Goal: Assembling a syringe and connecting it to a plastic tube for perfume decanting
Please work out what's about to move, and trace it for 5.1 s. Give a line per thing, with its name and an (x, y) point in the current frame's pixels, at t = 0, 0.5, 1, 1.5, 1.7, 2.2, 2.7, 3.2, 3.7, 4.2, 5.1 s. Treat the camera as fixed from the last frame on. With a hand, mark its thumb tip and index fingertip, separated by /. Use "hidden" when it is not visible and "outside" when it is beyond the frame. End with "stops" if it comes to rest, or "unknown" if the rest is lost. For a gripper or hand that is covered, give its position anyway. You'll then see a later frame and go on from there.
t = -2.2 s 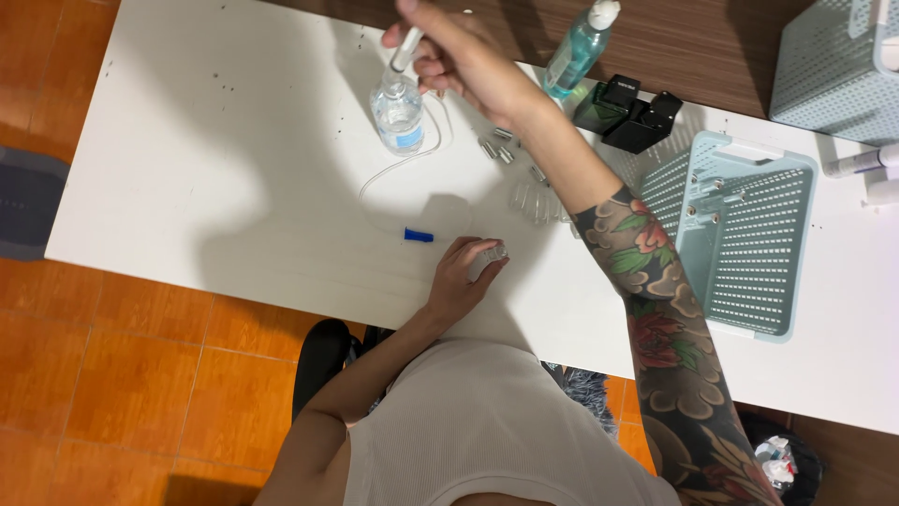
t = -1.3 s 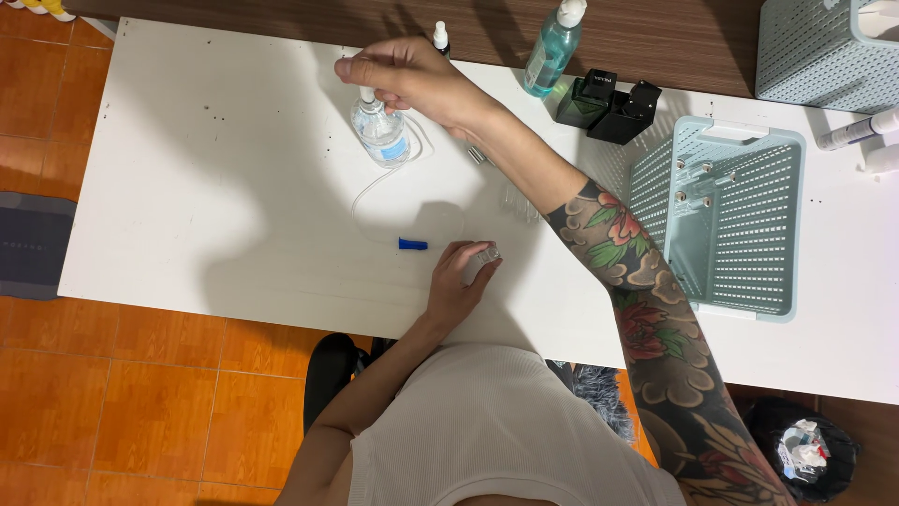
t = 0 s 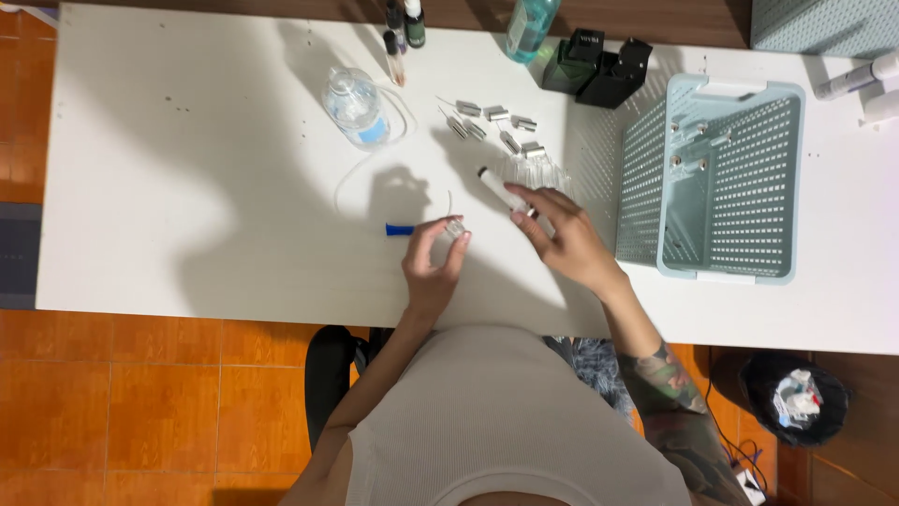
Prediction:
small clear glass vial: (449, 233) (437, 227) (448, 223) (459, 221) (467, 216) (502, 198) (509, 202) (511, 211) (520, 225) (518, 228) (518, 235)
silver spray cap: (532, 149) (532, 149) (533, 147) (547, 136) (561, 131) (554, 166) (540, 188) (531, 207) (541, 220) (539, 226) (541, 234)
left hand: (467, 233)/(454, 220) (456, 228)/(442, 213) (464, 227)/(451, 211) (474, 226)/(462, 210) (483, 222)/(471, 206) (516, 205)/(503, 183) (522, 212)/(512, 187) (521, 221)/(516, 199) (532, 235)/(525, 211) (533, 237)/(530, 211) (536, 241)/(532, 223)
right hand: (512, 216)/(506, 186) (511, 231)/(505, 214) (526, 153)/(524, 144) (539, 141)/(541, 136) (552, 131)/(551, 128) (553, 172)/(558, 146) (544, 195)/(543, 175) (519, 221)/(527, 194) (528, 235)/(536, 201) (548, 232)/(541, 212) (539, 237)/(536, 223)

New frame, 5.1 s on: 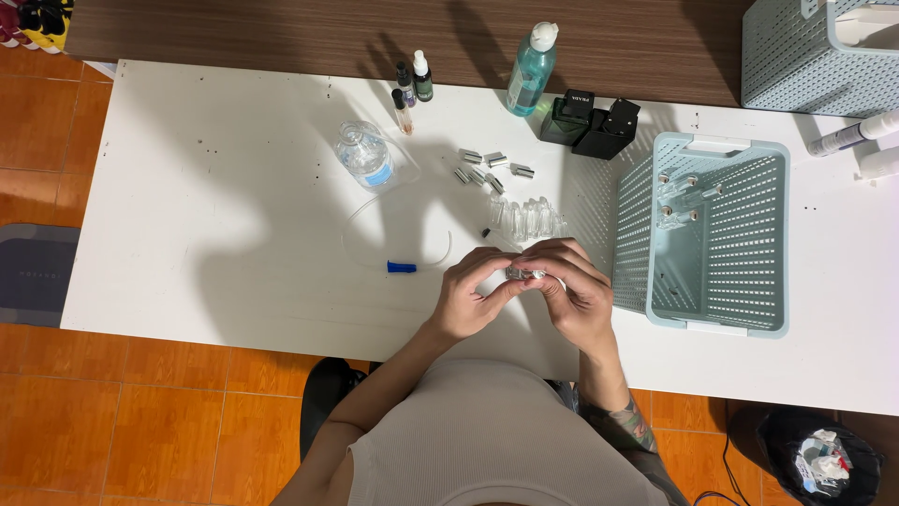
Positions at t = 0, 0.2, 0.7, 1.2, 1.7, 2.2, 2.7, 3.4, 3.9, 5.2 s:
small clear glass vial: (508, 274) (510, 275) (519, 279) (512, 260) (600, 279) (768, 224) (746, 207) (721, 210) (731, 216) (731, 216)
silver spray cap: (527, 274) (527, 275) (541, 282) (538, 261) (630, 286) (796, 224) (769, 205) (734, 210) (741, 215) (741, 215)
clear plastic tube with blue connector: (402, 267) (402, 267) (402, 267) (402, 267) (402, 267) (402, 267) (402, 267) (402, 267) (402, 267) (467, 290)
left hand: (525, 280)/(521, 263) (527, 280)/(525, 264) (532, 285)/(528, 268) (508, 255)/(498, 242) (569, 313)/(555, 253) (512, 287)/(508, 258) (503, 276)/(502, 254) (508, 279)/(508, 257) (476, 268)/(474, 248) (492, 291)/(487, 292)
right hand: (524, 278)/(522, 264) (522, 279)/(526, 266) (538, 283)/(531, 270) (525, 270)/(513, 247) (617, 310)/(617, 280) (791, 231)/(795, 215) (770, 211)/(766, 201) (747, 214)/(733, 217) (753, 234)/(762, 210) (498, 290)/(493, 282)

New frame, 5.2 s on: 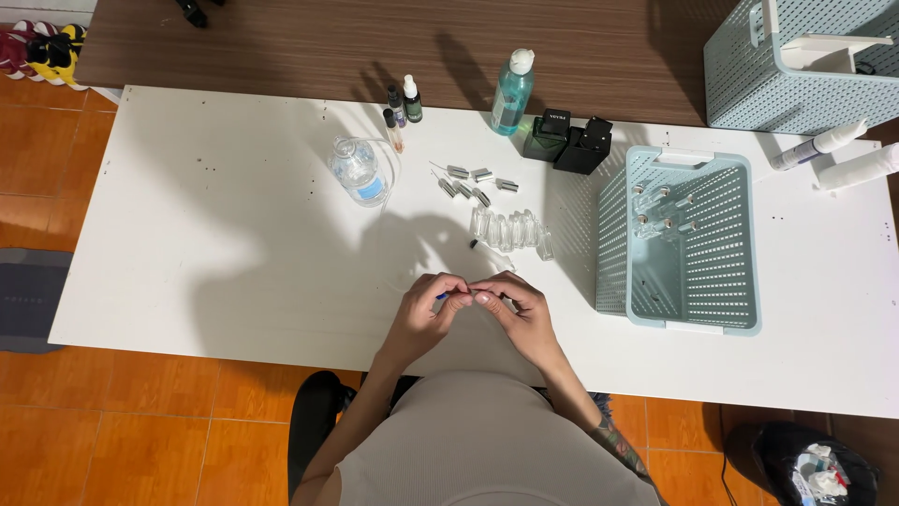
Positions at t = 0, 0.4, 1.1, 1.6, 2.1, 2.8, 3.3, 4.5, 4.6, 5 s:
clear plastic tube with blue connector: (445, 295) (454, 264) (476, 243) (484, 241) (482, 244) (492, 252) (491, 257) (485, 249) (485, 248) (487, 242)
left hand: (469, 296)/(464, 297) (474, 287)/(477, 278) (475, 280)/(478, 266) (473, 279)/(481, 263) (474, 279)/(482, 263) (485, 283)/(491, 269) stops
right hand: (474, 294)/(469, 287) (503, 268)/(498, 266) (525, 264)/(517, 260) (522, 273)/(509, 271) (523, 273)/(513, 258) (535, 273)/(517, 271) (532, 273)/(513, 268) (525, 274)/(506, 269) stops

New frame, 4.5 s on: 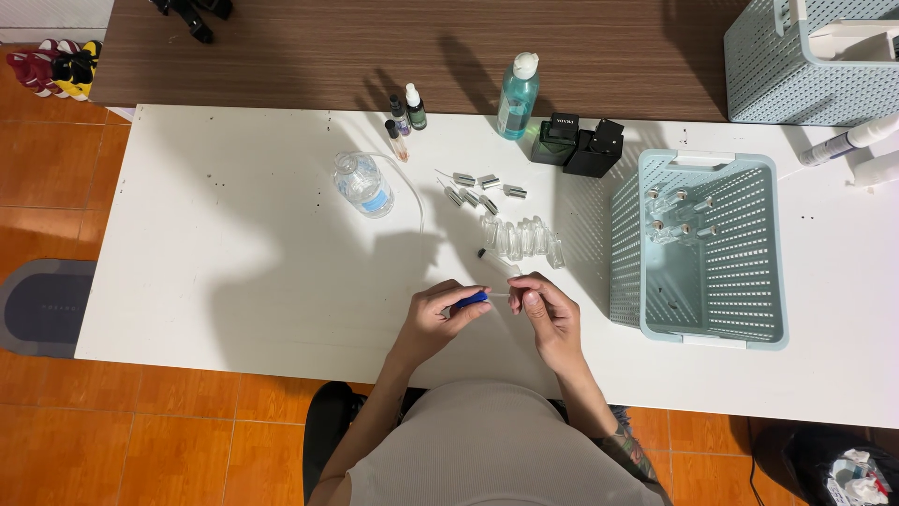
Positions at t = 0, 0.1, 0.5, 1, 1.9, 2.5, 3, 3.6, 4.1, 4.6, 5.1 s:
left hand: (486, 304)/(489, 288) (486, 302)/(488, 288) (486, 300)/(490, 289) (481, 297)/(492, 280) (471, 298)/(484, 272) (472, 298)/(473, 265) (470, 300)/(467, 287) (472, 299)/(472, 285) (474, 304)/(468, 284) (474, 308)/(468, 298) (472, 299)/(474, 288)

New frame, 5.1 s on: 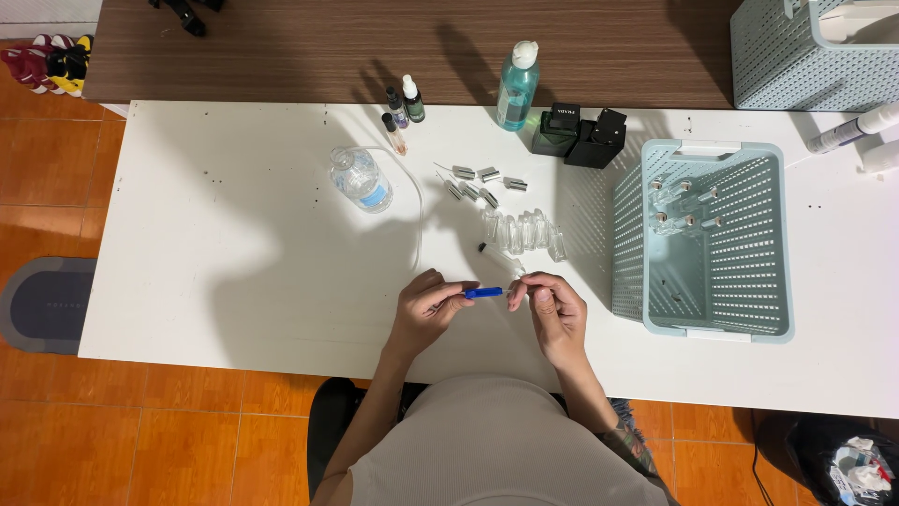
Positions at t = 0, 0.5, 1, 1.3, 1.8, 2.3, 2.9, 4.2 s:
clear syringe with black tip: (503, 259) (503, 259) (503, 259) (503, 259) (503, 259) (503, 259) (503, 259) (526, 272)
clear plastic tube with blue connector: (483, 292) (486, 294) (486, 296) (486, 294) (481, 294) (475, 287) (449, 295) (445, 276)
left hand: (471, 296)/(474, 285) (478, 298)/(479, 285) (476, 303)/(471, 289) (478, 301)/(474, 292) (480, 300)/(484, 285) (471, 293)/(470, 283) (477, 308)/(467, 270) (463, 272)/(469, 269)
right hand: (542, 290)/(523, 280) (539, 291)/(520, 280) (537, 292)/(517, 283) (538, 290)/(518, 281) (532, 292)/(511, 283) (522, 281)/(508, 268) (466, 301)/(470, 292) (518, 277)/(513, 258)

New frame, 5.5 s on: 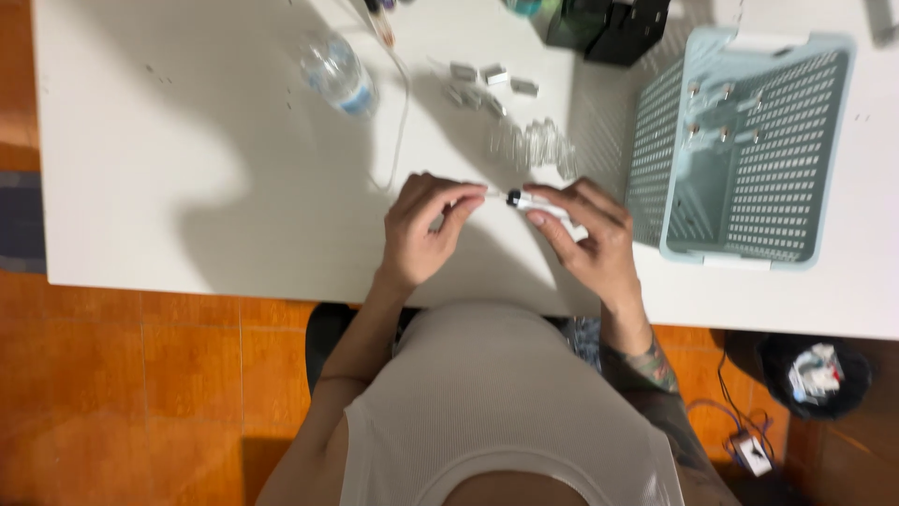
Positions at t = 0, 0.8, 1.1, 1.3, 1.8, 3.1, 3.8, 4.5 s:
clear syringe with black tip: (541, 205) (542, 206) (540, 209) (539, 209) (539, 213) (538, 219) (539, 226) (560, 226)
left hand: (482, 197)/(485, 185) (483, 197)/(487, 191) (480, 199)/(488, 192) (481, 202)/(489, 195) (485, 203)/(491, 195) (479, 208)/(486, 210) (479, 207)/(488, 210) (457, 228)/(472, 194)
right hand: (528, 212)/(526, 187) (527, 210)/(523, 189) (527, 211)/(522, 193) (525, 214)/(521, 194) (525, 216)/(522, 197) (524, 221)/(520, 204) (524, 228)/(521, 211) (540, 231)/(538, 208)

